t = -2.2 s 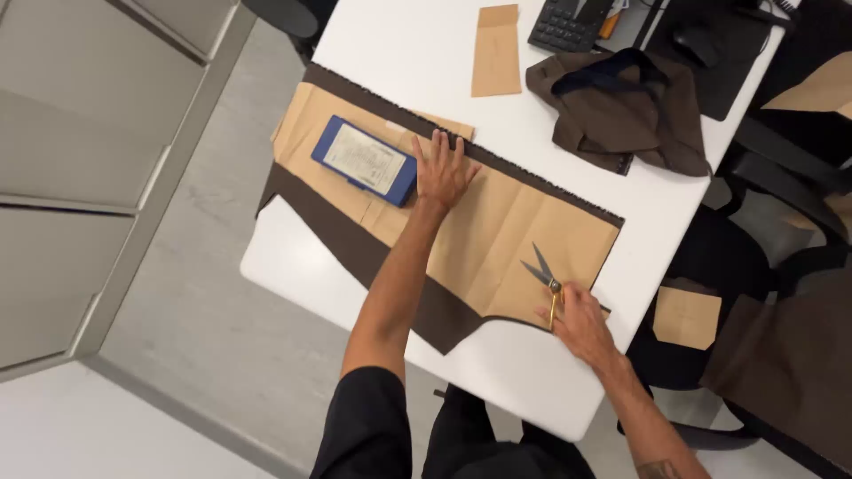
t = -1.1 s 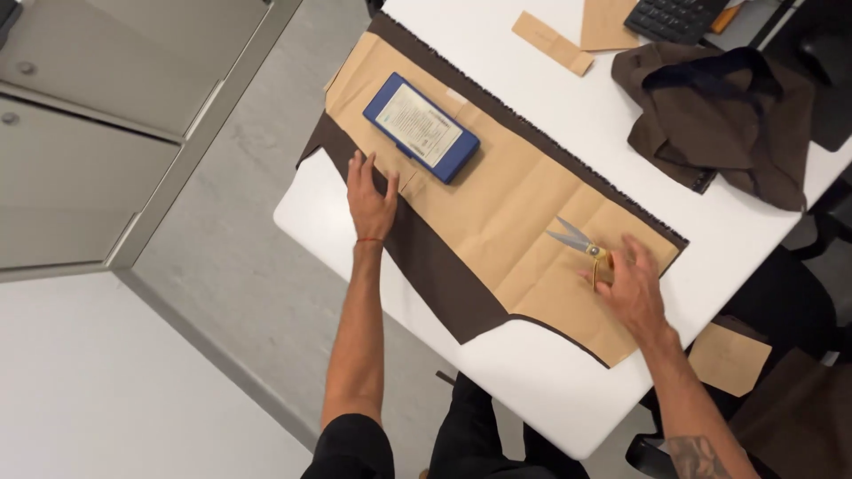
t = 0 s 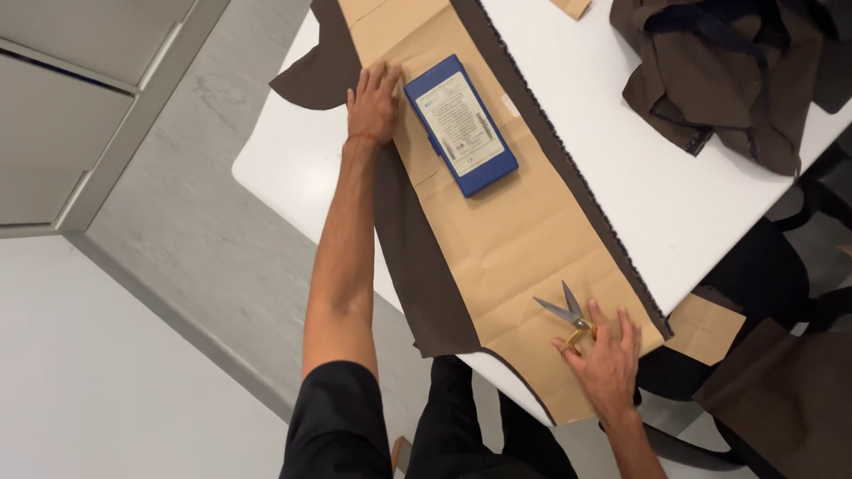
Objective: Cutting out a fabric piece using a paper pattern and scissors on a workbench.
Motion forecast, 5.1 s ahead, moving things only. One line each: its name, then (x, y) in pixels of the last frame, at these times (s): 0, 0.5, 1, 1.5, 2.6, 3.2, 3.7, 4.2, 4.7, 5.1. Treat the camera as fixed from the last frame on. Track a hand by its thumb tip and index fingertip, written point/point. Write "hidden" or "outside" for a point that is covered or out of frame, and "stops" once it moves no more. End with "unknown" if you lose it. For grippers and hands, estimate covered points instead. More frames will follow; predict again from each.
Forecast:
gold-handled scissors: (579, 322) (566, 329) (538, 317) (532, 304) (621, 346) (589, 385) (592, 390) (583, 380) (582, 373) (580, 370)
large tan paper trouser pattern: (506, 220) (500, 206) (493, 188) (491, 180) (510, 240) (504, 255) (498, 253) stops
flat dark brown fabric piece: (413, 253) (406, 230) (401, 202) (404, 196) (405, 223) (406, 242) (398, 241) stops
blue box with white label: (461, 125) (465, 86) (481, 44) (481, 36) hidden hidden hidden hidden hidden hidden
left hand: (397, 98)/(397, 67) (422, 82)/(424, 44) (444, 46)/(451, 5) (445, 17)/outside (515, 354)/(515, 338) (569, 347)/(571, 335) (567, 333)/(565, 331) (558, 316)/(553, 312) (558, 311)/(553, 308) (569, 336)/(565, 326)
right hand: (551, 346)/(595, 305) (539, 347)/(580, 331) (512, 338)/(551, 309) (501, 326)/(545, 295) (610, 361)/(600, 368) (606, 395)/(589, 417) (611, 401)/(596, 423) (592, 391)/(577, 410) (589, 385)/(577, 403) (585, 385)/(577, 401)

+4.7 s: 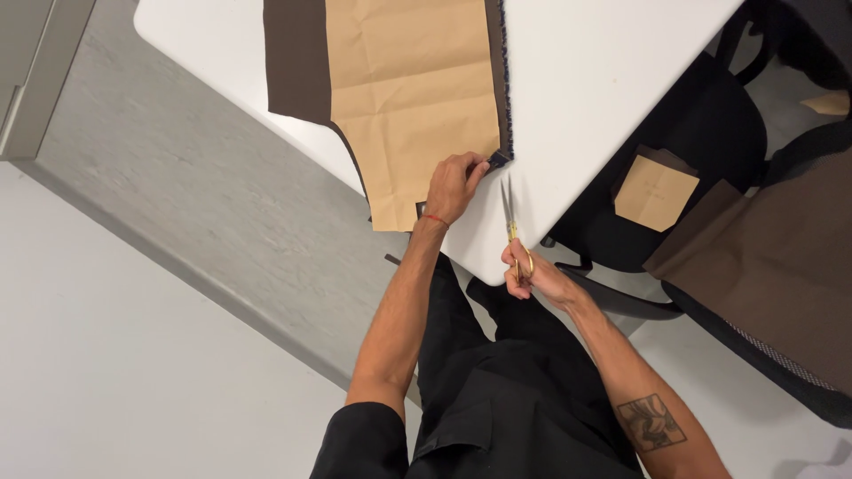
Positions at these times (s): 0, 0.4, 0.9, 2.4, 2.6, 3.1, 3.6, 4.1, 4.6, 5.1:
left hand: (485, 165)/(482, 166) (497, 189)/(492, 178) (496, 188)/(494, 179) (494, 176)/(494, 169) (492, 174)/(491, 166) (497, 180)/(497, 174) (494, 178)/(485, 156) (367, 119)/(343, 107) (360, 100)/(341, 108) (432, 133)/(431, 131)

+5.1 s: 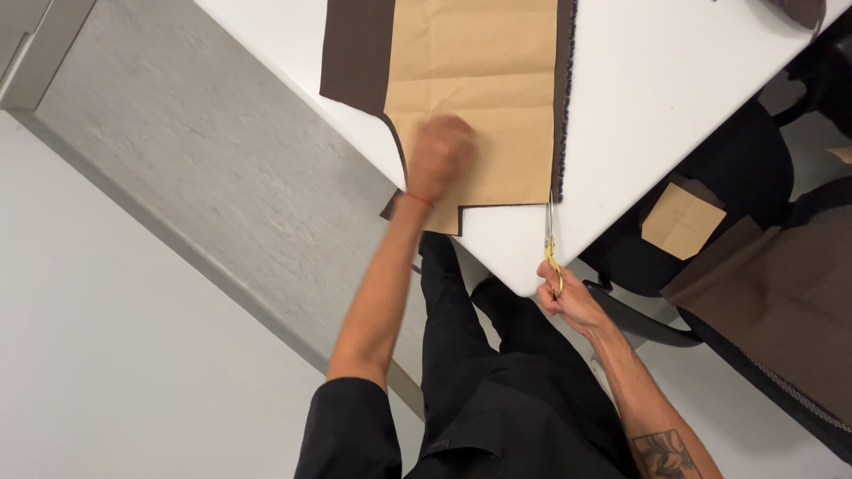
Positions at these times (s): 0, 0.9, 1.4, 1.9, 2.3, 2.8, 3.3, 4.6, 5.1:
left hand: (469, 143)/(467, 140) (532, 168)/(527, 163) (535, 180)/(531, 177) (532, 198)/(539, 189) (530, 203)/(540, 190) (531, 203)/(540, 188) (535, 202)/(542, 188) (533, 167)/(528, 167) (535, 185)/(529, 184)
right hand: (547, 261)/(536, 279) (569, 253)/(545, 283) (550, 254)/(539, 283) (547, 249)/(539, 275) (541, 247)/(536, 268) (543, 249)/(537, 273) (538, 249)/(539, 268) (566, 250)/(546, 280) (535, 257)/(523, 283)

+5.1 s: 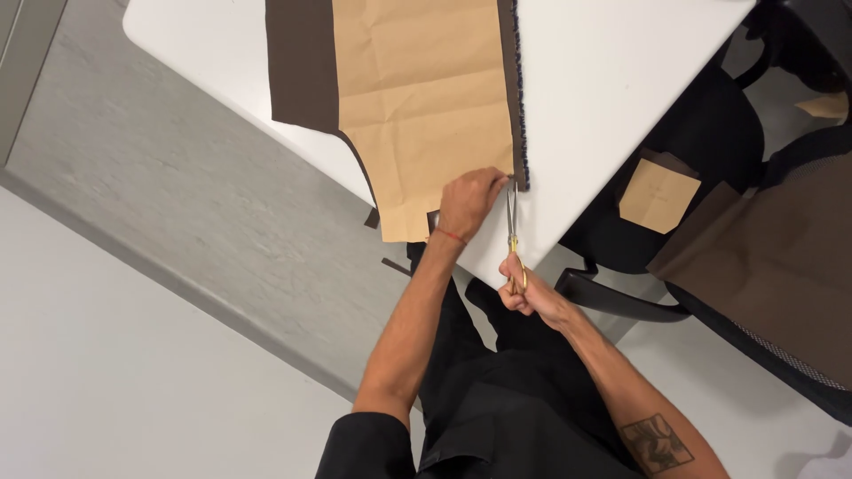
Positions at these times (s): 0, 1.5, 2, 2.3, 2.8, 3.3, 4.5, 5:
gold-handled scissors: (513, 243) (521, 212) (522, 210) (523, 207) (525, 203) (525, 198) (523, 191) (523, 184)
left hand: (506, 181)/(500, 181) (500, 205)/(506, 188) (501, 203)/(507, 185) (501, 202)/(508, 184) stops
right hand: (514, 253)/(506, 279) (517, 225)/(517, 250) (517, 226)/(519, 250) (514, 223)/(519, 247) (517, 216)/(519, 241) (518, 212)/(519, 237) (513, 205)/(510, 227) (513, 198)/(516, 223)

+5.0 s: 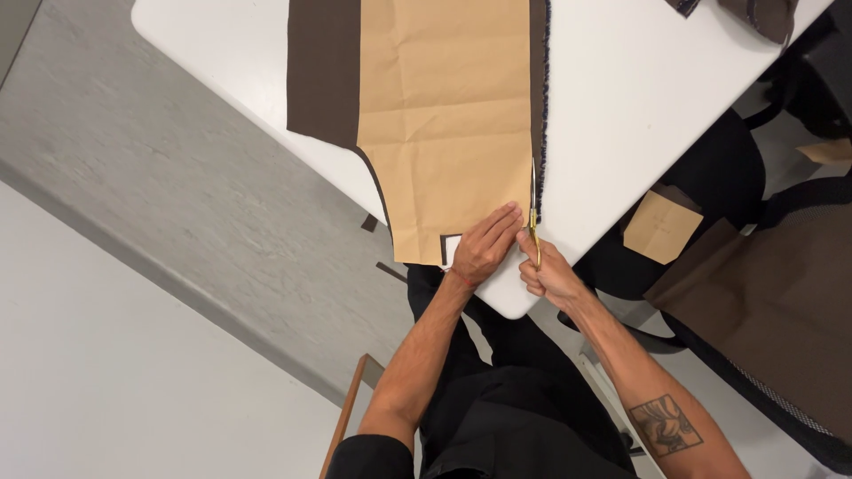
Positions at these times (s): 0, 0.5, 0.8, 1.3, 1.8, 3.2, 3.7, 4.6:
gold-handled scissors: (534, 217) (534, 247) (526, 272) (520, 265) (526, 273) (548, 258) (553, 245) (552, 240)
large tan paper trouser pattern: (446, 113) (445, 116) (438, 120) (441, 121) (440, 121) (444, 141) (444, 130) (448, 127)
flat dark brown fabric piece: (324, 72) (324, 76) (318, 79) (324, 74) (323, 73) (330, 105) (329, 90) (334, 81)
left hand: (515, 230)/(518, 215) (503, 220)/(502, 209) (482, 212)/(479, 210) (475, 206)/(474, 210) (496, 226)/(490, 220) (376, 176)/(360, 166) (368, 168)/(364, 171) (370, 167)/(364, 169)
right hand: (523, 231)/(523, 254) (541, 256)/(530, 285) (539, 278)/(524, 308) (529, 265)/(516, 296) (535, 278)/(522, 307) (508, 267)/(539, 268) (515, 253)/(542, 257) (522, 250)/(541, 252)

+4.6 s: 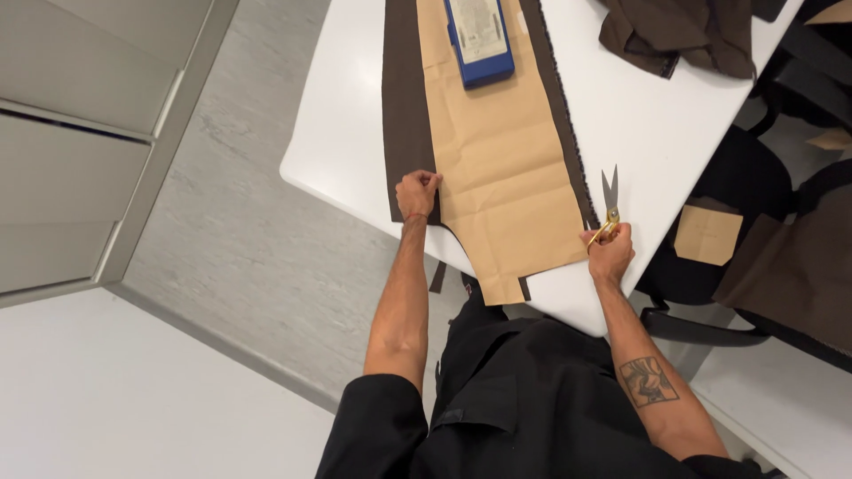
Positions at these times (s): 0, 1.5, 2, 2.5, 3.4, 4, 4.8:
gold-handled scissors: (611, 216) (643, 205) (645, 199) (639, 204) (589, 255) (570, 260) (566, 227)
large tan paper trouser pattern: (499, 133) (516, 143) (517, 140) (509, 139) (477, 144) stops
flat dark brown fabric piece: (407, 113) (440, 155) (440, 151) (430, 156) (387, 127) stops
blue box with white label: (479, 32) (503, 58) (502, 56) (496, 62) hidden hidden hidden
right hand: (585, 230)/(604, 229) (604, 219)/(630, 220) (605, 213)/(632, 213) (599, 216)/(627, 217) (597, 262)/(587, 288) (583, 252)/(574, 287) (564, 232)/(572, 260)

